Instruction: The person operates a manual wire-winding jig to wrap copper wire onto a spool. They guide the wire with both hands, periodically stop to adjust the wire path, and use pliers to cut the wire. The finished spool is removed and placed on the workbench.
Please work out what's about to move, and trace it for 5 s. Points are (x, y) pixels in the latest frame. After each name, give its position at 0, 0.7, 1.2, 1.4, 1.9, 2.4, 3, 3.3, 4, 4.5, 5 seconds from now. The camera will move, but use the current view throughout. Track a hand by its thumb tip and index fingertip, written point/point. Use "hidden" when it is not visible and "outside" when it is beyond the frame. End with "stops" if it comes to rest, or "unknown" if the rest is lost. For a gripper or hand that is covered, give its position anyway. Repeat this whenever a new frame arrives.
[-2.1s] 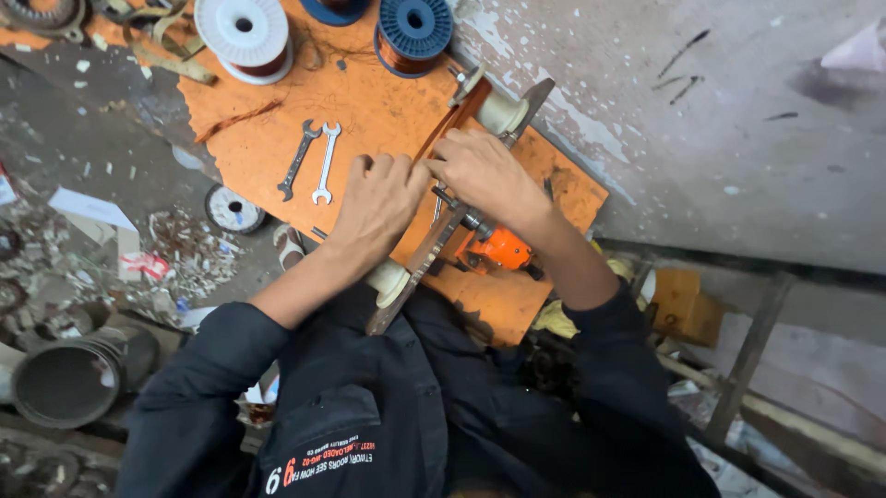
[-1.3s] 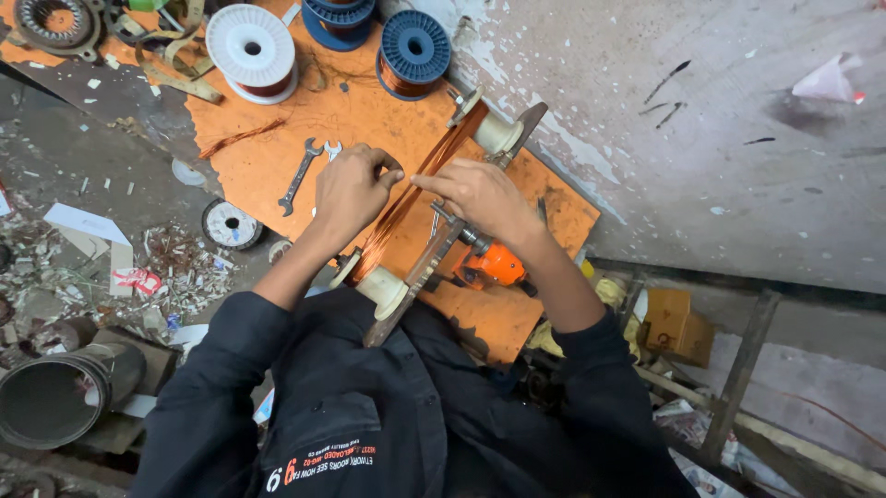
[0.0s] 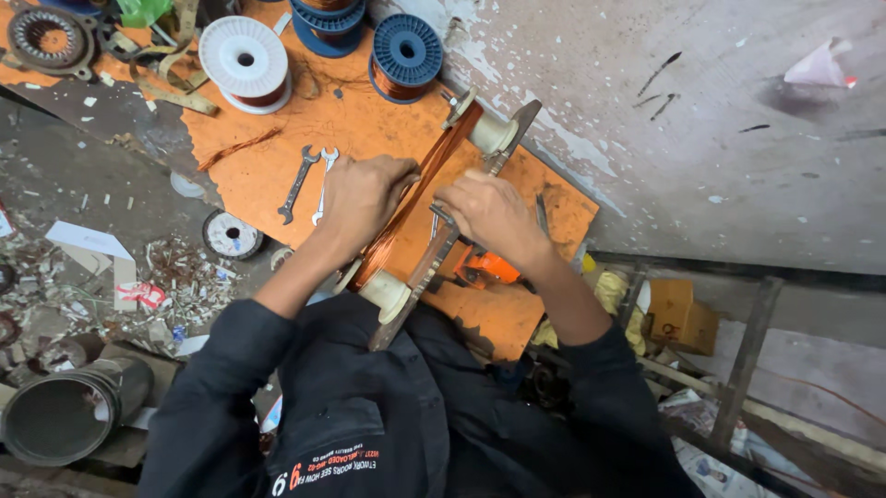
thin copper wire strand: (426, 191) (435, 192) (427, 206) (425, 201) (426, 194) (428, 194) (431, 185) (433, 188) (442, 180) hidden hidden
left hand: (417, 178)/(414, 170) (438, 185)/(442, 174) (409, 209)/(416, 197) (405, 199)/(413, 188) (425, 182)/(430, 169) (419, 186)/(418, 179) (418, 195)/(422, 185) (428, 177)/(430, 167) (431, 183)/(430, 166) (439, 200)/(434, 179) (436, 181)/(434, 174)
right hand: (449, 205)/(440, 197) (425, 211)/(431, 204) (433, 219)/(449, 174) (436, 203)/(440, 194) (430, 213)/(432, 203) (434, 208)/(441, 199) (435, 187)/(439, 175) (435, 205)/(441, 196) (458, 199)/(462, 191) (543, 268)/(553, 258) (543, 268)/(556, 249)

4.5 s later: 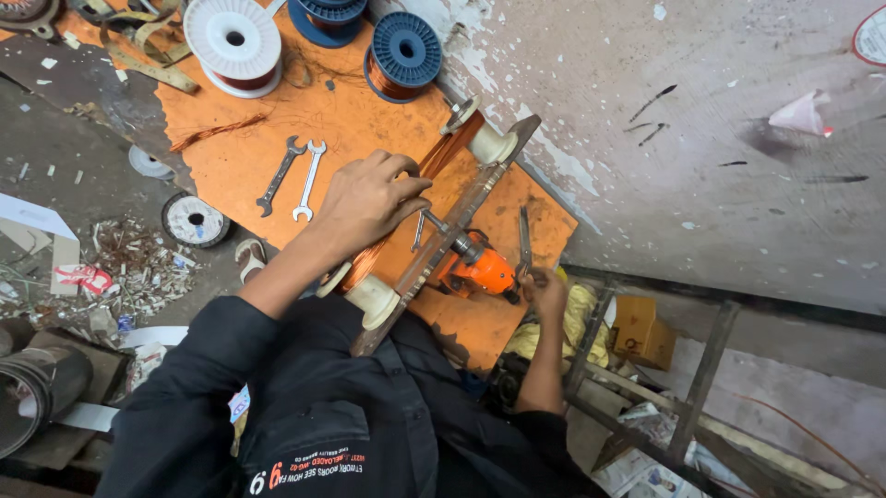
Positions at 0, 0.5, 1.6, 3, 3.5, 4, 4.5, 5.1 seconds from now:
winding jig arm with two cream bobbins and copper coil: (446, 232) (446, 232) (446, 232) (427, 268) (444, 247) (441, 247) (437, 241) (453, 251)
large metal scissors: (525, 252) (538, 247) (483, 243) (516, 271) stops
left hand: (427, 209)/(424, 187) (426, 189)/(424, 182) (426, 169)/(420, 133) (312, 253)/(335, 241) (385, 294)/(334, 240) (321, 287)/(329, 271) (287, 269)/(295, 261) (202, 166)/(208, 166)
right hand: (523, 276)/(533, 266) (523, 276)/(537, 258) (511, 269)/(513, 219) (578, 269)/(585, 253) (442, 286)/(479, 253) (449, 269)/(475, 244) (441, 275)/(470, 253) (479, 290)/(485, 271)

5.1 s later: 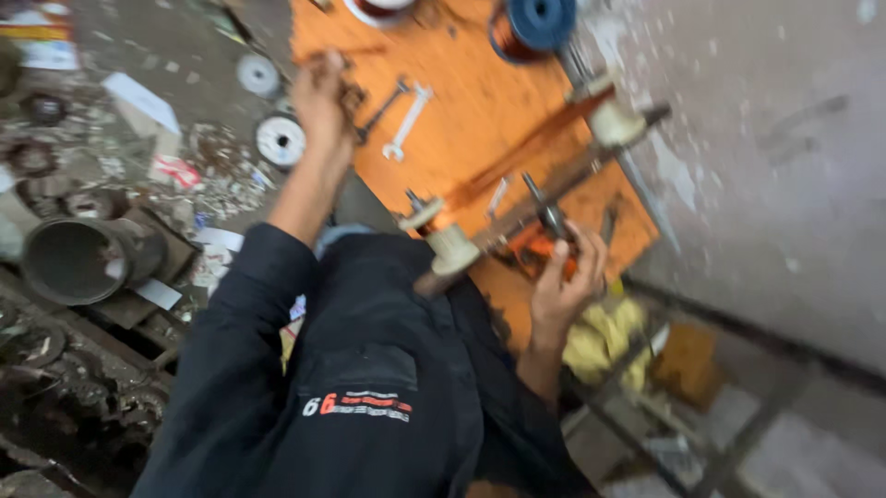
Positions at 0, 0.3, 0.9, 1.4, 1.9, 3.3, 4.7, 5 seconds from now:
winding jig arm with two cream bobbins and copper coil: (540, 205) (530, 184) stops
thin copper wire strand: hidden hidden (423, 248) (392, 249) (393, 221) hidden (382, 241) (375, 248)
left hand: (333, 55)/(336, 59) (426, 31)/(426, 41) (390, 243)/(391, 221) (392, 225)/(394, 234) (366, 242)/(374, 234) (375, 244)/(380, 239) (376, 245)/(375, 244) (363, 248)/(361, 232)
right hand: (560, 245)/(570, 229) (512, 262)/(490, 246) (419, 270)/(406, 260) (383, 281)/(378, 267) (393, 246)/(396, 227) (390, 227)/(376, 213) (382, 232)/(378, 221) (393, 238)/(386, 239)

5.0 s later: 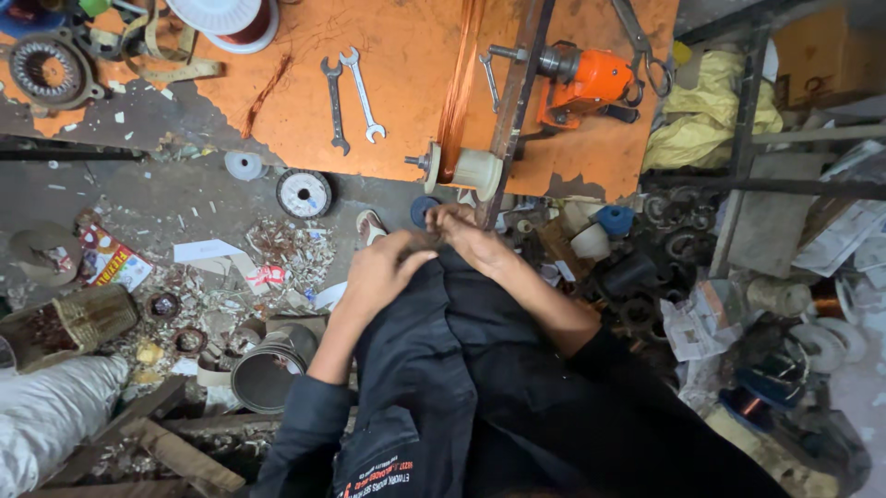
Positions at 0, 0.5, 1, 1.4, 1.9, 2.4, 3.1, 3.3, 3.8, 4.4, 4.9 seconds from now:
large metal scissors: (638, 44) (638, 44) (638, 44) (638, 44) (638, 44) (638, 44) (638, 44) (638, 44) (638, 44) (638, 44) (660, 31)
thin copper wire strand: (438, 242) (431, 240) (421, 221) (408, 186) (422, 180) (422, 178) (407, 164) (415, 160) (415, 153) (414, 160) (423, 155)
left hand: (427, 252)/(415, 239) (430, 250)/(430, 248) (413, 217)/(412, 203) (396, 194)/(394, 188) (412, 182)/(411, 175) (416, 180)/(411, 173) (406, 164)/(407, 155) (405, 181)/(411, 170) (406, 159)/(406, 153) (406, 161)/(402, 155) (417, 161)/(409, 156)
right hand: (446, 220)/(441, 225) (420, 224)/(414, 229) (425, 232)/(417, 235) (527, 185)/(488, 183) (519, 177)/(480, 177) (519, 173)/(480, 179) (517, 175)/(478, 184) (517, 178)/(475, 190) (516, 181)/(478, 187) (521, 202)/(509, 173) (654, 71)/(668, 45)

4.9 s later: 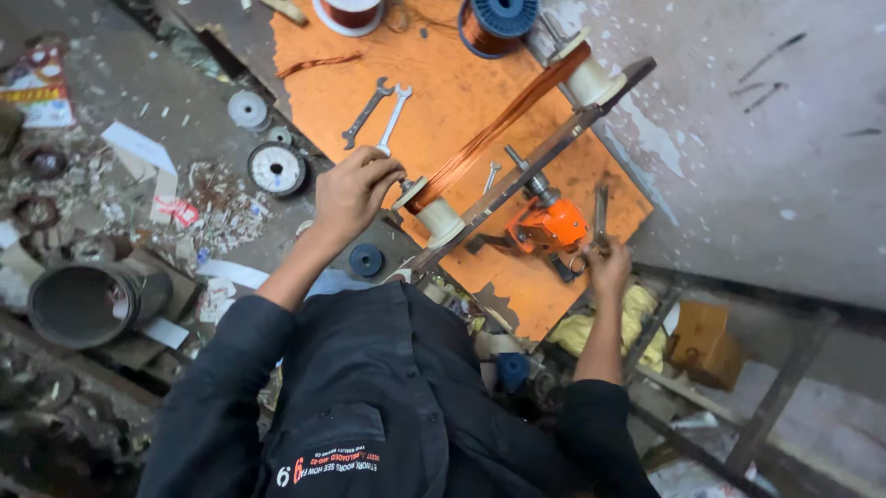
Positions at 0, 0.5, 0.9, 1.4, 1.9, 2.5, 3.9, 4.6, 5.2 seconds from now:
winding jig arm with two cream bobbins and copper coil: (526, 169) (526, 169) (526, 169) (526, 169) (526, 169) (526, 169) (526, 169) (526, 169) (518, 186)
large metal scissors: (599, 224) (601, 239) (608, 280) (427, 308) (390, 238) (392, 235) (576, 239) (586, 228) (586, 228)
left hand: (399, 177)/(395, 170) (405, 174)/(406, 180) (392, 181)/(400, 185) (389, 187)/(393, 188) (384, 182)/(389, 181) (383, 189)/(390, 186) (339, 194)/(349, 184) (335, 192)/(350, 179) (340, 229)/(347, 224)
right hand: (584, 247)/(600, 236) (588, 265)/(607, 242) (576, 285)/(605, 276) (413, 330)/(442, 303) (368, 273)/(405, 244) (366, 269)/(406, 247) (553, 241)/(578, 228) (583, 239)/(595, 228) (461, 237)/(525, 211)

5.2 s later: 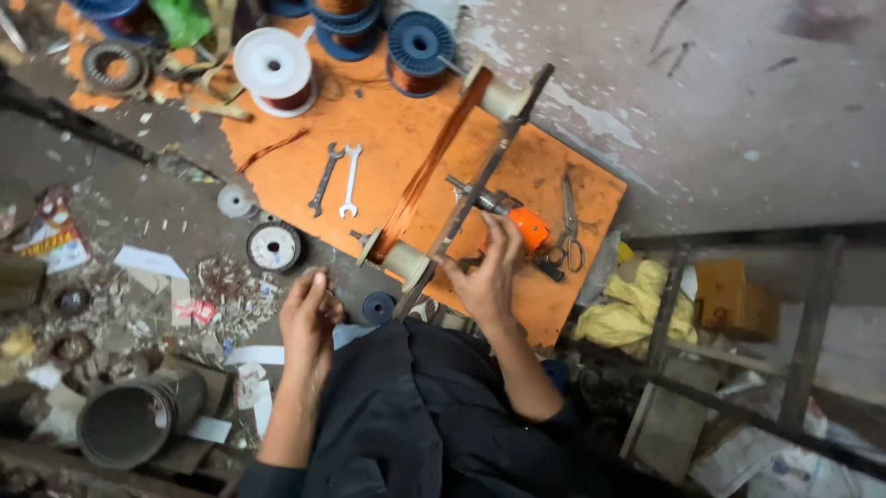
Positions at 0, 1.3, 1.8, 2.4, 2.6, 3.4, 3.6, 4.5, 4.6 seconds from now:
winding jig arm with two cream bobbins and copper coil: (471, 191) (460, 200) (460, 200) (477, 191) (471, 192) (469, 193) (469, 192) (450, 214) (439, 223)
thin copper wire strand: hidden (419, 342) (462, 280) (402, 220) (419, 140) (412, 174) (399, 179) hidden hidden
left hand: (322, 277)/(328, 271) (383, 304)/(387, 303) (436, 326)/(457, 273) (379, 228)/(383, 217) (403, 156)/(400, 141) (394, 189)/(399, 179) (399, 183)/(401, 177) (400, 188)/(391, 178) (390, 202)/(388, 189)
right hand: (438, 254)/(489, 212) (437, 347)/(431, 341) (469, 297)/(478, 281) (498, 226)/(513, 216) (494, 231)/(508, 220) (496, 227)/(510, 217) (497, 221)/(509, 210) (486, 232)/(498, 229) (474, 226)/(483, 222)

